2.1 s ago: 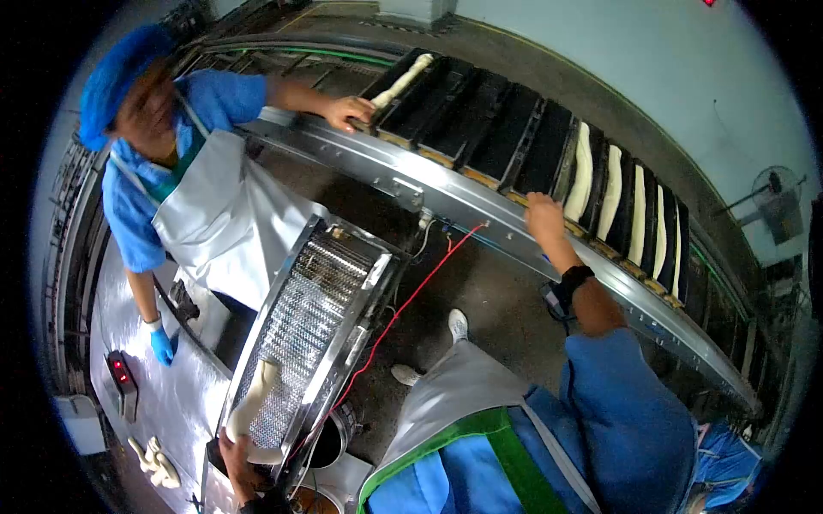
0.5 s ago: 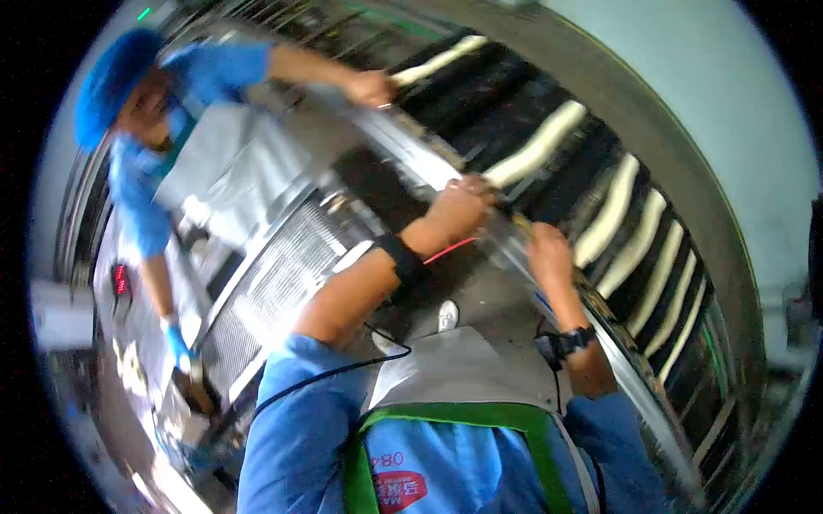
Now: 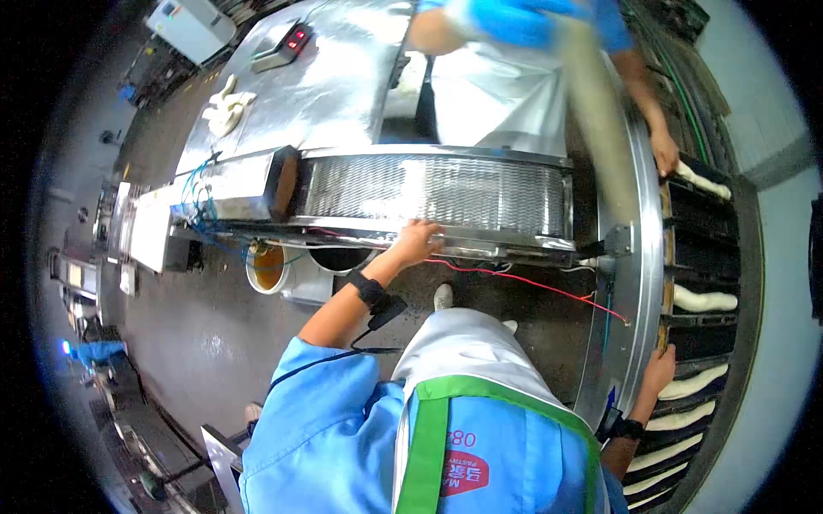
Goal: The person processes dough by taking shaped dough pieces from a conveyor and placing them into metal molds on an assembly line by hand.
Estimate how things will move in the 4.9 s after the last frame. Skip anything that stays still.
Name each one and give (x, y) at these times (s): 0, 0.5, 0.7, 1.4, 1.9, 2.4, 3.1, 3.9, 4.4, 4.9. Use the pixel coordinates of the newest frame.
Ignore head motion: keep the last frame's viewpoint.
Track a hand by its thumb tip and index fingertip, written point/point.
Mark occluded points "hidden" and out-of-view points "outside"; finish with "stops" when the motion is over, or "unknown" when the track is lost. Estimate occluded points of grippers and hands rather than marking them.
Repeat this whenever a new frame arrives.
long dough roll: hidden hidden hidden (311, 185) (339, 163) (361, 153) (772, 167) (767, 279) (765, 270) (756, 265)
black five-slot metal mold: (702, 263) (702, 263) (702, 263) (702, 263) (702, 263) (702, 263) (702, 263) (702, 263) (741, 196) (750, 205)
left hand: (437, 244)/(442, 232) (354, 211)/(334, 200) (335, 201)/(320, 202) (340, 196)/(330, 202) (320, 159)/(321, 175) (357, 159)/(347, 150) (749, 159)/(750, 145) (718, 254)/(722, 255) (720, 242)/(720, 237) (704, 234)/(702, 232)
right hand: (657, 350)/(667, 347) (671, 363)/(681, 360) (670, 375)/(682, 371) (673, 382)/(687, 375) (685, 341)/(695, 336) (692, 337)/(700, 333) (701, 298)/(703, 295) (700, 272)/(708, 264) (693, 254)/(697, 249) (695, 254)/(701, 250)

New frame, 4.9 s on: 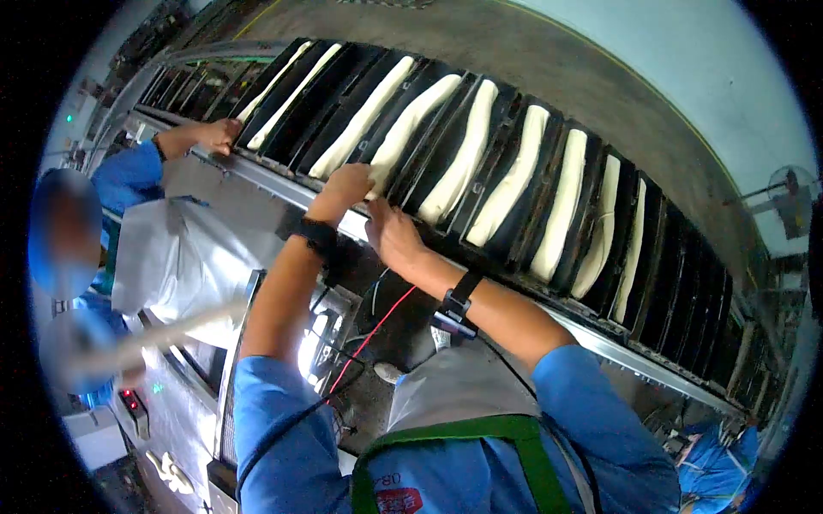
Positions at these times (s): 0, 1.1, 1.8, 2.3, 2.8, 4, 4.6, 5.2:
long dough roll: (408, 128) (258, 95) (258, 95) (258, 95) (258, 95) hidden hidden hidden
long dough roll: hidden hidden (274, 457) (242, 445) (166, 371) (408, 168) (332, 368) (332, 368)
black five-slot metal mold: (334, 112) (218, 93) (218, 93) (218, 93) (218, 93) (218, 93) hidden hidden
black five-slot metal mold: (684, 298) (684, 298) (684, 298) (684, 298) (554, 196) (417, 176) (371, 234) (417, 197)
left hand: (369, 182)/(369, 179) (313, 453)/(308, 457) (290, 448)/(277, 441) (262, 404)/(247, 399) (208, 413)/(170, 406) (378, 218)/(369, 208) (319, 460)/(314, 454) (296, 484)/(288, 483)
right hand: (373, 224)/(373, 210) (483, 235)/(476, 226) (436, 280)/(433, 271) (442, 263)/(446, 255) (516, 245)/(518, 238) (505, 283)/(503, 276) (474, 295)/(477, 282) (500, 278)/(520, 255)

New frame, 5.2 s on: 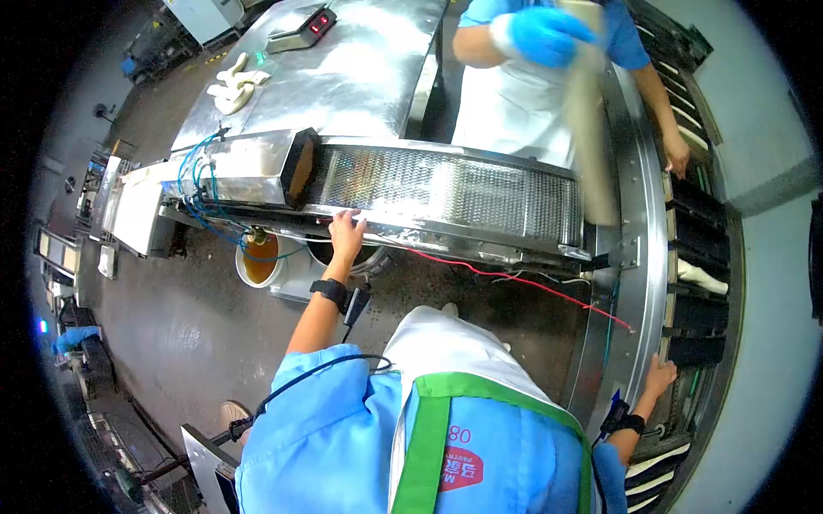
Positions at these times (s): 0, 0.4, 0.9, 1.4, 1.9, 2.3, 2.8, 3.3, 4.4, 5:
long dough roll: hidden hidden hidden (328, 165) (352, 147) (451, 85) (772, 231) (737, 276) (725, 292) (725, 292)
black five-slot metal mold: (700, 278) (697, 296) (694, 296) (724, 265) stops
left hand: (363, 223)/(357, 212) (357, 220)/(344, 201) (342, 207)/(335, 201) (335, 180)/(326, 186) (354, 146)/(349, 142) (441, 96)/(438, 88) (754, 220)/(749, 216) (700, 263)/(704, 262) (676, 273)/(680, 268) (483, 245)/(480, 238)
right hand: (655, 355)/(668, 362) (646, 375)/(659, 381) (646, 379)/(662, 381) (650, 365)/(668, 365) (653, 345)/(671, 338) (668, 322)/(686, 316) (674, 322)/(692, 314) (679, 319)/(692, 312) (674, 324)/(679, 320) (668, 332)/(681, 326)

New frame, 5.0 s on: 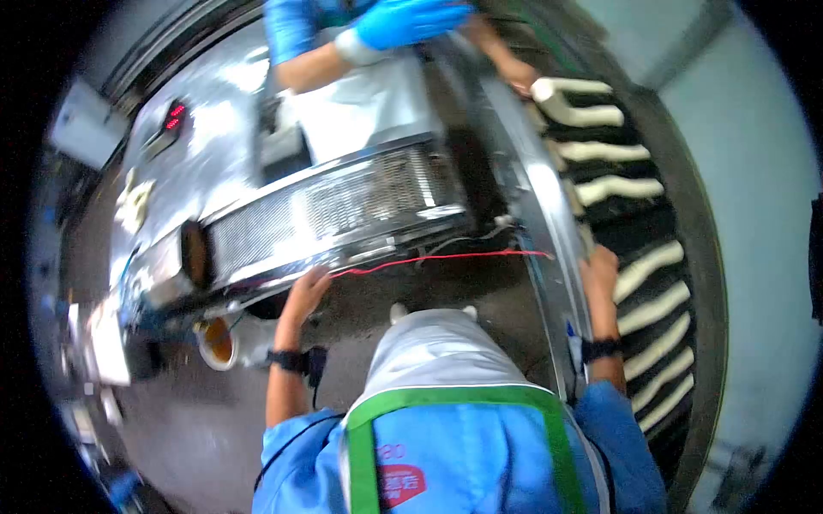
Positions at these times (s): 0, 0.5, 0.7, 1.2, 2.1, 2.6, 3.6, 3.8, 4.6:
long dough roll: hidden hidden hidden (210, 268) (225, 258) (356, 60) (686, 165) (704, 127) (704, 127)
black five-slot metal mold: (604, 154) (604, 154) (604, 154) (604, 154) (604, 154) (604, 154) (652, 107) (632, 96) (687, 85)
black five-slot metal mold: (658, 344) (658, 344) (658, 344) (658, 344) (658, 344) (658, 344) (650, 278) (646, 264) (626, 174)
black five-slot metal mold: hidden hidden hidden hidden hidden (686, 410) (686, 410) (686, 410) (692, 354)
left hand: (328, 277)/(328, 270) (307, 271)/(304, 263) (291, 278)/(282, 269) (237, 281)/(234, 278) (233, 249)/(230, 250) (279, 118)/(289, 91) (570, 149)/(570, 133) (565, 126)/(565, 119) (527, 100)/(528, 96)
right hand: (582, 263)/(595, 249) (602, 262)/(607, 259) (615, 275)/(623, 269) (621, 278)/(629, 271) (615, 278)/(624, 266) (589, 226)/(591, 223) (568, 218)/(576, 206) (591, 263)/(599, 252) (655, 366)/(671, 379)

